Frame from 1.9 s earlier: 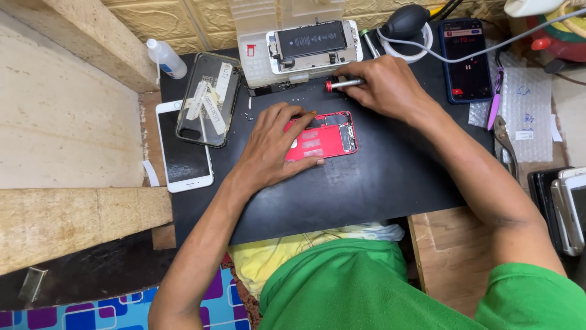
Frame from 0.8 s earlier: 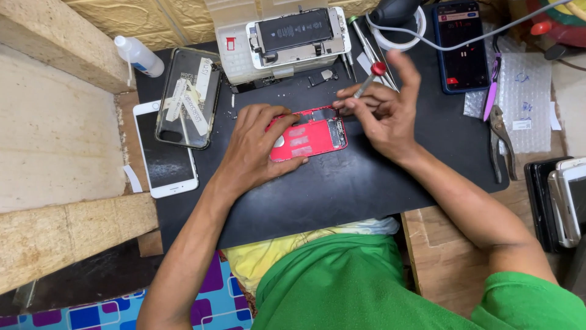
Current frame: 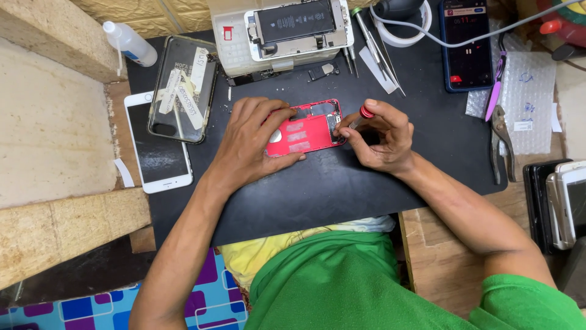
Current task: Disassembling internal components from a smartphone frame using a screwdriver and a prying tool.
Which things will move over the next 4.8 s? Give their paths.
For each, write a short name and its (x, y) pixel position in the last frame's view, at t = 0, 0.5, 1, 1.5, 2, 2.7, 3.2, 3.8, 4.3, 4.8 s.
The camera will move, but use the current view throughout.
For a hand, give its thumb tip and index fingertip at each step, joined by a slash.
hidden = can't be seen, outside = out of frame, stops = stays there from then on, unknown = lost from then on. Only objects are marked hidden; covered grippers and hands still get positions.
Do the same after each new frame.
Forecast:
silver screwdriver with red cap: (354, 123) (348, 131) (355, 132) (357, 128) (361, 121) (381, 94) (363, 87) (396, 77) (354, 128) (349, 131)
right hand: (343, 127)/(368, 98) (336, 134)/(355, 108) (349, 143)/(370, 111) (357, 135)/(373, 104) (351, 135)/(381, 94) (363, 109)/(414, 65) (358, 97)/(376, 70) (377, 90)/(429, 46) (345, 139)/(373, 99) (343, 140)/(363, 105)

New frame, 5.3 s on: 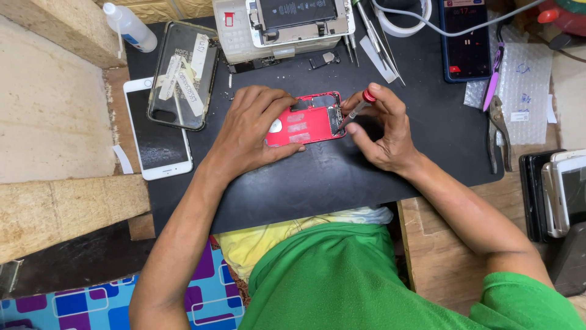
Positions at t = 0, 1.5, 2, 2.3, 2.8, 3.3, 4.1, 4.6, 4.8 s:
silver screwdriver with red cap: (353, 113) (367, 67) (353, 76) (355, 76) (400, 44) (390, 66) (352, 80) (348, 80) (345, 85)
right hand: (352, 124)/(372, 84) (359, 81)/(385, 44) (349, 87)/(362, 60) (352, 87)/(365, 60) (387, 58)/(432, 10) (381, 87)/(425, 26) (339, 92)/(369, 62) (334, 95)/(363, 63) (341, 97)/(365, 61)

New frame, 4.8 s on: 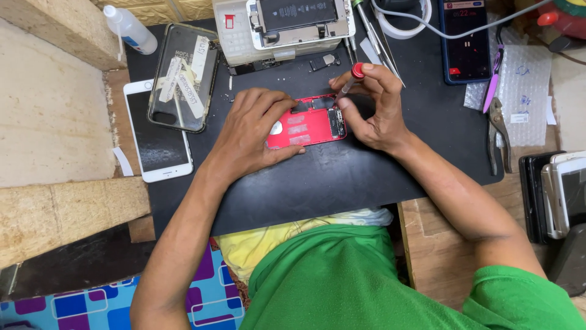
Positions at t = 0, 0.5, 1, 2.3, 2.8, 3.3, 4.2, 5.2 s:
silver screwdriver with red cap: (346, 87) (349, 85) (349, 87) (371, 67) (385, 60) (364, 80) (408, 57) (399, 73)
right hand: (341, 99)/(366, 63) (339, 99)/(368, 61) (339, 99)/(370, 65) (354, 81)/(410, 37) (369, 72)/(380, 60) (351, 86)/(357, 77) (411, 71)/(416, 55) (378, 113)/(371, 103)

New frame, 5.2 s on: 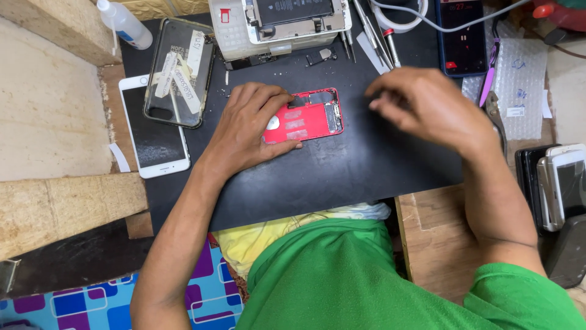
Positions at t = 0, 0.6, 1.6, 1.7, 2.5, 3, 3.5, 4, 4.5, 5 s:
left hand: (304, 145)/(290, 99) (298, 146)/(286, 94) (297, 147)/(287, 95) (297, 147)/(287, 95) (296, 154)/(287, 95) (281, 130)/(263, 74) (283, 131)/(266, 80) (286, 132)/(270, 82) (287, 132)/(270, 84) (282, 122)/(271, 84)
right hand: (375, 107)/(368, 97) (342, 132)/(342, 127) (341, 131)/(350, 128) (342, 130)/(352, 128) (343, 128)/(350, 125) (344, 125)/(346, 122) (346, 125)/(345, 121) (343, 125)/(345, 119) (353, 117)/(351, 108) (340, 119)/(336, 121)

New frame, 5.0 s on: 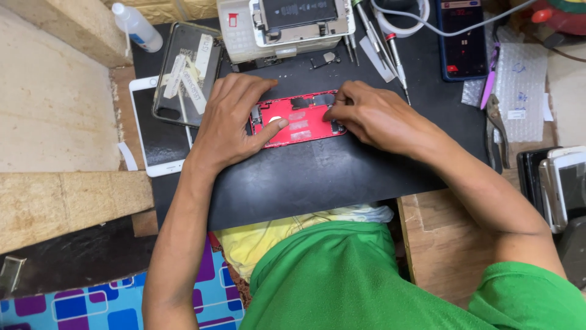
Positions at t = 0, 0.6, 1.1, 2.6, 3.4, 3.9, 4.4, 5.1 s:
small oblong metal phone component: (335, 119) (336, 117) (384, 74) (363, 80) stops
left hand: (287, 122)/(276, 85) (285, 120)/(276, 88) (289, 120)/(276, 91) (287, 121)/(278, 90) (288, 122)/(279, 91) (288, 122)/(279, 92) (291, 136)/(285, 95) (299, 138)/(294, 108)
right hand: (343, 120)/(339, 122) (345, 111)/(337, 119) (394, 82)/(388, 68) (365, 87)/(369, 79) (370, 93)/(367, 78) (366, 94)/(365, 79) (360, 101)/(358, 89) (348, 109)/(346, 97)

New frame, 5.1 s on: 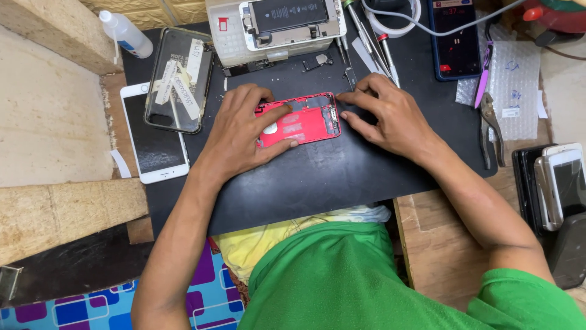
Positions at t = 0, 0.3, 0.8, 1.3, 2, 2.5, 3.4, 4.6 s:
red smartphone frame: (293, 120) (294, 120) (294, 122) (293, 135) (286, 145) (278, 137) (290, 143) (303, 148)
silver screwdriver with red cap: (391, 66) (391, 66) (393, 68) (398, 71) (422, 93) (430, 85) (411, 112) (387, 142)
left hand: (293, 142)/(288, 112) (295, 146)/(287, 111) (288, 148)/(284, 109) (289, 163)/(279, 116) (273, 189)/(248, 142) (272, 181)/(244, 145) (306, 197)/(261, 163) (301, 196)/(280, 182)
right hand: (342, 112)/(340, 100) (339, 113)/(331, 101) (400, 81)/(401, 68) (404, 92)/(403, 74) (430, 108)/(426, 97) (433, 105)/(435, 91) (398, 134)/(426, 88) (387, 150)/(394, 147)

